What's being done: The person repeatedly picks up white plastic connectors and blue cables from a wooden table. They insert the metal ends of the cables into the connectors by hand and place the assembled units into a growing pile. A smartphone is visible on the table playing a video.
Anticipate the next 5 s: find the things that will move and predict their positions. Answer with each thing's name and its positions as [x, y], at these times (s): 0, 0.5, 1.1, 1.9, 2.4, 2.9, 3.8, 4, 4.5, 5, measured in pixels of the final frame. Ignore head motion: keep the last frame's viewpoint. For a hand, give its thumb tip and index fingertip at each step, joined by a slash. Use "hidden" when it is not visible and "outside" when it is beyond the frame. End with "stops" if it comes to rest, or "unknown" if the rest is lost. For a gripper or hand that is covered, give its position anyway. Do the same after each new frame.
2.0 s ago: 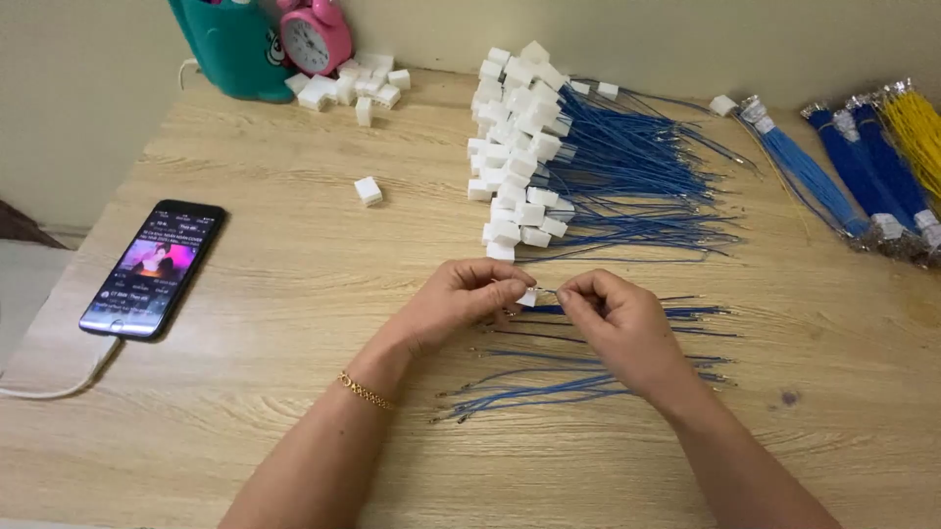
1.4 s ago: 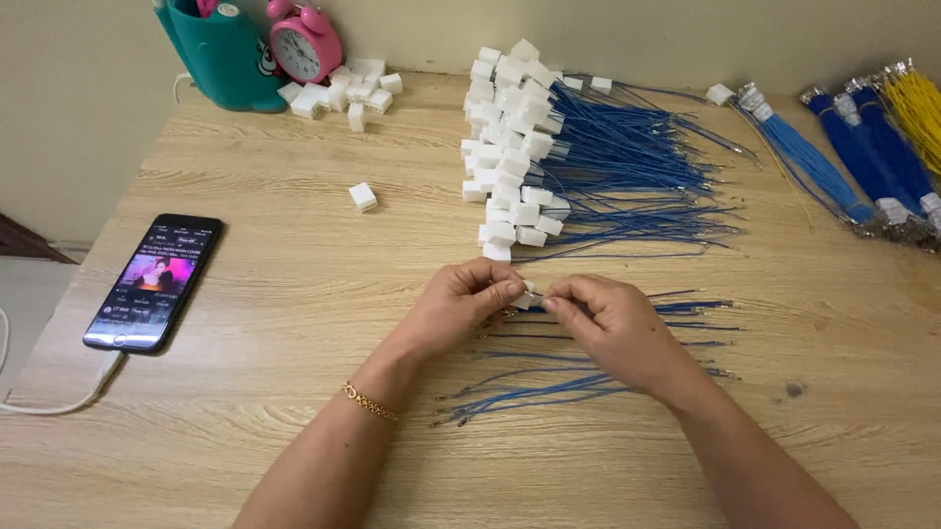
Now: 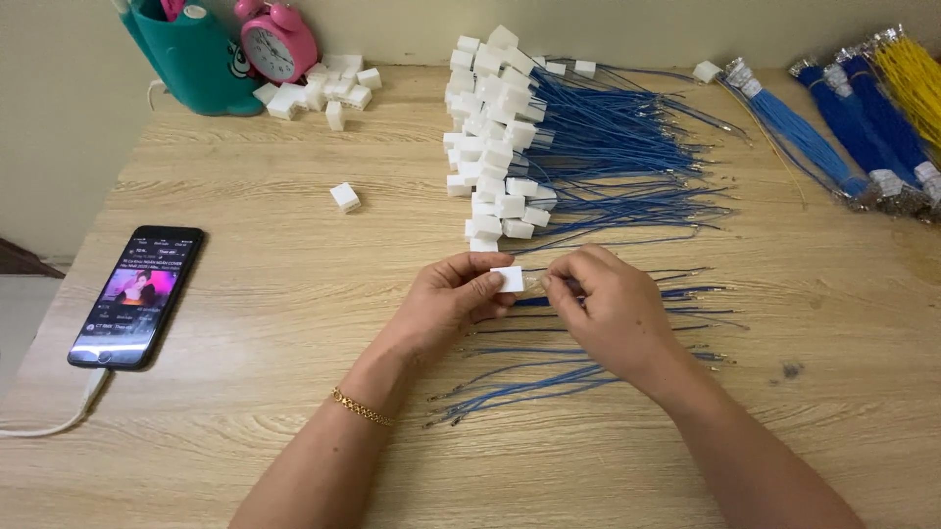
white plastic connector: [507, 279] [511, 285] [516, 290] [495, 174] hidden hidden hidden hidden hidden hidden
light blue cable: [566, 285] [567, 291] [567, 294] [589, 192] hidden hidden hidden hidden hidden hidden
dark blue cable: [662, 276] [656, 277] [652, 283] [589, 188] hidden hidden hidden hidden hidden hidden
dark blue cable: hidden hidden hidden hidden [525, 301] [519, 299] [519, 288] [526, 279] [532, 281] [537, 273]
left hand: [502, 278]/[510, 265] [505, 282]/[514, 267] [511, 288]/[518, 272] [504, 180]/[506, 161] [403, 215]/[409, 199] [460, 301]/[463, 278] [472, 288]/[474, 272] [470, 286]/[471, 264] [495, 284]/[499, 269] [506, 274]/[509, 257]
right hand: [550, 277]/[547, 279] [549, 280]/[541, 286] [545, 286]/[541, 294] [634, 206]/[640, 194] [530, 301]/[531, 297] [532, 303]/[538, 299] [531, 285]/[525, 290] [537, 275]/[531, 282] [543, 274]/[537, 282] [549, 282]/[541, 277]

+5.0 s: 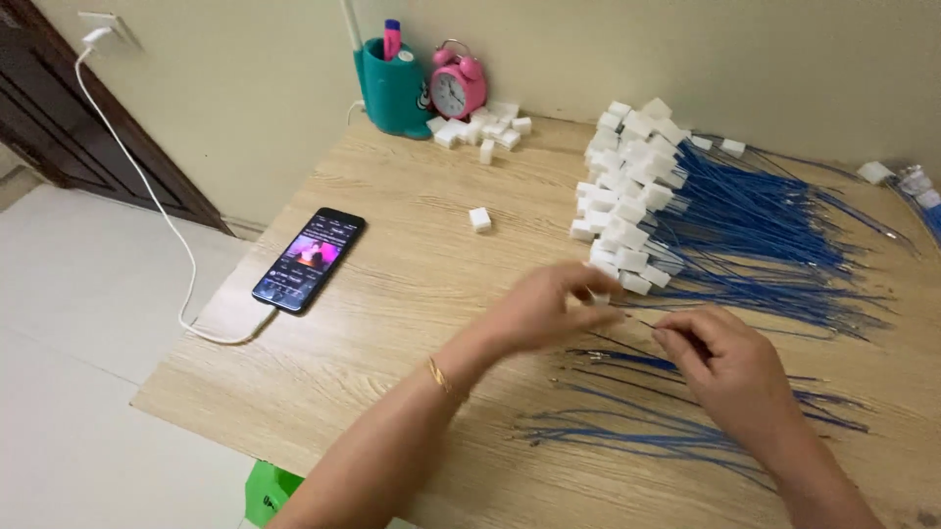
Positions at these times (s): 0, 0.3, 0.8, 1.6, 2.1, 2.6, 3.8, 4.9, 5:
white plastic connector: [479, 219] hidden hidden [626, 317] [627, 318] [633, 322] [641, 330] [618, 313] [617, 313]
dark blue cable: [650, 325] [665, 325] [683, 317] [712, 337] [715, 336] [711, 340] [699, 344] [714, 354] [715, 355]
left hand: [621, 317]/[625, 302] [507, 216]/[475, 192] [610, 280]/[597, 273] [614, 315]/[631, 299] [616, 316]/[635, 303] [622, 318]/[640, 306] [629, 326]/[650, 310] [610, 307]/[628, 296] [607, 307]/[624, 296]
right hand: [660, 336]/[652, 330] [679, 334]/[669, 322] [699, 319]/[689, 323] [696, 326]/[686, 335] [695, 326]/[695, 334] [686, 327]/[687, 332] [679, 334]/[678, 316] [594, 394]/[612, 391] [596, 397]/[613, 391]

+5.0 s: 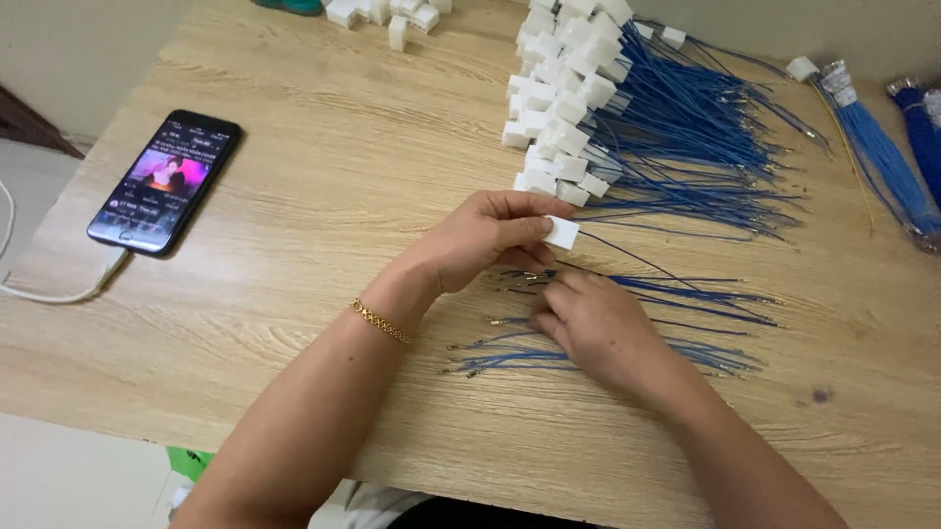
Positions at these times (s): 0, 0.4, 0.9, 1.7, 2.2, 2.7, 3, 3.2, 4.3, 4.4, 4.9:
white plastic connector: [560, 232] [562, 233] [562, 230] [571, 235] [573, 238] [579, 240] [587, 244] [589, 248] [612, 95] [586, 123] [586, 123]
dark blue cable: [659, 270] [658, 271] [657, 270] [603, 248] [599, 252] [598, 250] [597, 251] [595, 252] [690, 158] [676, 161] hidden
light blue cable: [526, 320] [530, 314] [542, 296] [644, 275] [644, 277] [639, 275] [633, 276] [627, 278] [688, 165] [674, 168] hidden
left hand: [548, 226]/[566, 212] [548, 227]/[565, 212] [547, 226]/[564, 212] [549, 236]/[567, 219] [549, 237]/[570, 224] [557, 235]/[576, 224] [563, 241]/[580, 230] [566, 244]/[584, 232] [577, 108]/[580, 88] [572, 108]/[574, 87] [445, 108]/[447, 89]
right hand: [537, 322]/[553, 314] [538, 315]/[537, 312] [557, 301]/[544, 301] [624, 254]/[622, 260] [622, 259]/[622, 262] [620, 254]/[622, 257] [617, 256]/[619, 259] [613, 253]/[614, 259] [750, 205]/[762, 183] [736, 201]/[750, 175] [573, 262]/[571, 258]

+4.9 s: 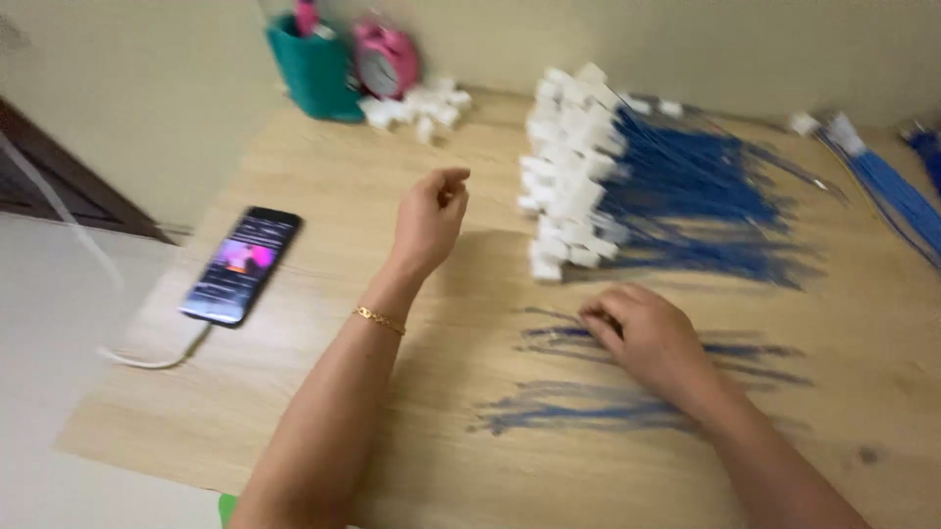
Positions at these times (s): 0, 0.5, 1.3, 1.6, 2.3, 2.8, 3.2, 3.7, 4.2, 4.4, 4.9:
white plastic connector: [425, 129] [425, 127] [497, 243] [554, 280] [546, 289] [557, 279] [557, 282] [563, 290] [569, 297] [570, 299] [576, 305]
dark blue cable: [573, 317] [559, 332] [596, 284] [617, 283] [592, 295] [643, 292] [632, 303] [637, 306] [634, 309] [630, 310] [620, 313]
left hand: [464, 191]/[466, 175] [437, 137]/[421, 111] [491, 237]/[511, 219] [580, 290]/[584, 277] [575, 294]/[574, 295] [551, 284]/[565, 252] [561, 290]/[566, 259] [562, 286]/[568, 272] [569, 293]/[573, 280] [572, 295]/[575, 282] [582, 303]/[581, 288]
right hand: [586, 319]/[585, 316] [563, 334]/[572, 334] [609, 288]/[603, 291] [630, 290]/[623, 290] [596, 296]/[597, 297] [625, 285]/[621, 288] [614, 297]/[612, 300] [618, 298]/[615, 301] [612, 301]/[614, 305] [608, 304]/[613, 307] [600, 301]/[601, 306]

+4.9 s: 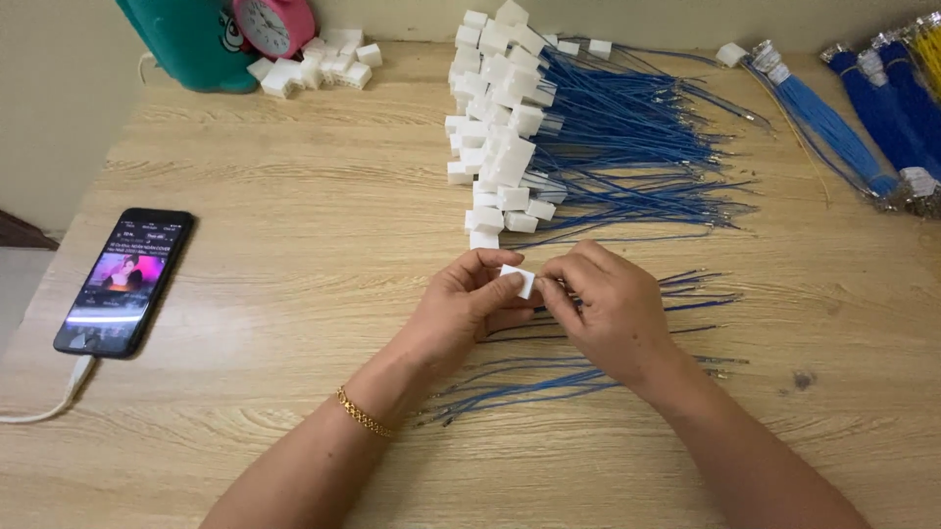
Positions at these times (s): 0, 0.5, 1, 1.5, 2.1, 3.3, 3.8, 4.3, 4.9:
white plastic connector: [516, 281] [511, 270] [517, 273] [509, 267] [500, 255] [509, 270] [514, 276] [516, 278] [504, 261]
dark blue cable: [562, 285] [539, 272] [539, 275] [590, 290] [585, 264] [555, 268] [548, 273] [544, 276] [572, 268]
light blue cable: hidden hidden hidden [495, 366] [534, 300] [591, 291] [580, 294] [572, 296] [572, 269]
left hand: [522, 277]/[521, 260] [511, 269]/[512, 252] [516, 269]/[518, 254] [510, 267]/[509, 248] [486, 253]/[498, 239] [499, 265]/[509, 252] [504, 271]/[516, 257] [510, 274]/[520, 259] [493, 256]/[500, 243]
right hand: [540, 275]/[541, 279] [546, 266]/[545, 270] [540, 269]/[539, 275] [502, 354]/[504, 345] [541, 308]/[542, 303] [567, 276]/[568, 280] [561, 281]/[563, 283] [547, 289]/[555, 293] [588, 269]/[576, 265]

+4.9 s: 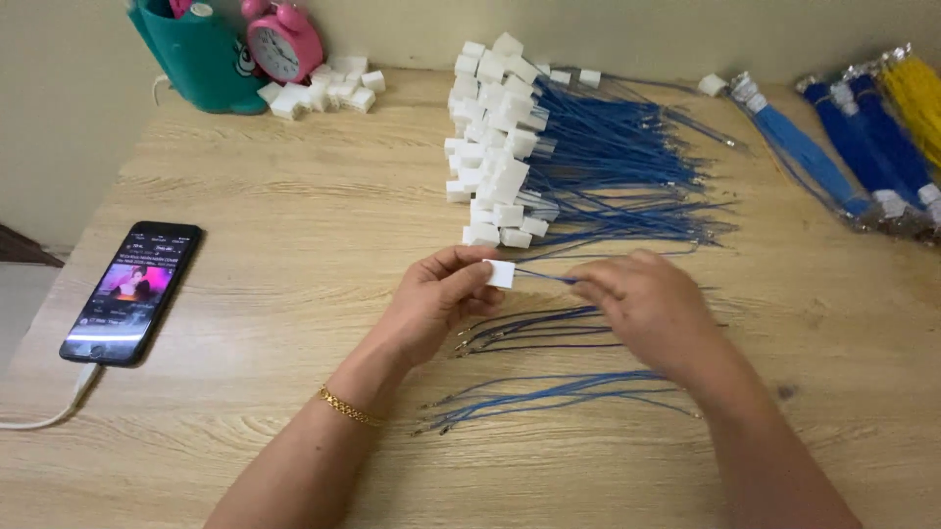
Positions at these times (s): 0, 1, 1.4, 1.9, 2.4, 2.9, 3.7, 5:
white plastic connector: [498, 273] [519, 146] stops
white plastic connector: hidden hidden hidden hidden hidden hidden [492, 241] [502, 264]
handful of white connectors: [337, 93] [337, 93] [337, 93] [340, 88] [339, 85] [334, 178] [340, 207] [340, 207]
dark blue cable: [563, 279] [602, 192] hidden hidden hidden hidden hidden hidden
light blue cable: [563, 281] [602, 197] hidden hidden hidden hidden hidden hidden
dark blue cable: hidden hidden [509, 325] [521, 294] [510, 294] [509, 293] [551, 243] [537, 241]
left hand: [489, 268]/[495, 256] [491, 150]/[475, 130] [376, 177]/[374, 161] [379, 116]/[373, 80] [385, 98]/[380, 75] [390, 200]/[393, 178] [482, 228]/[496, 205] [497, 251]/[514, 238]
right hand: [578, 280]/[567, 277] [631, 225]/[631, 214] [515, 326]/[526, 315] [530, 289]/[536, 305] [522, 295]/[517, 295] [518, 296]/[516, 297] [567, 233]/[560, 240] [546, 238]/[540, 241]

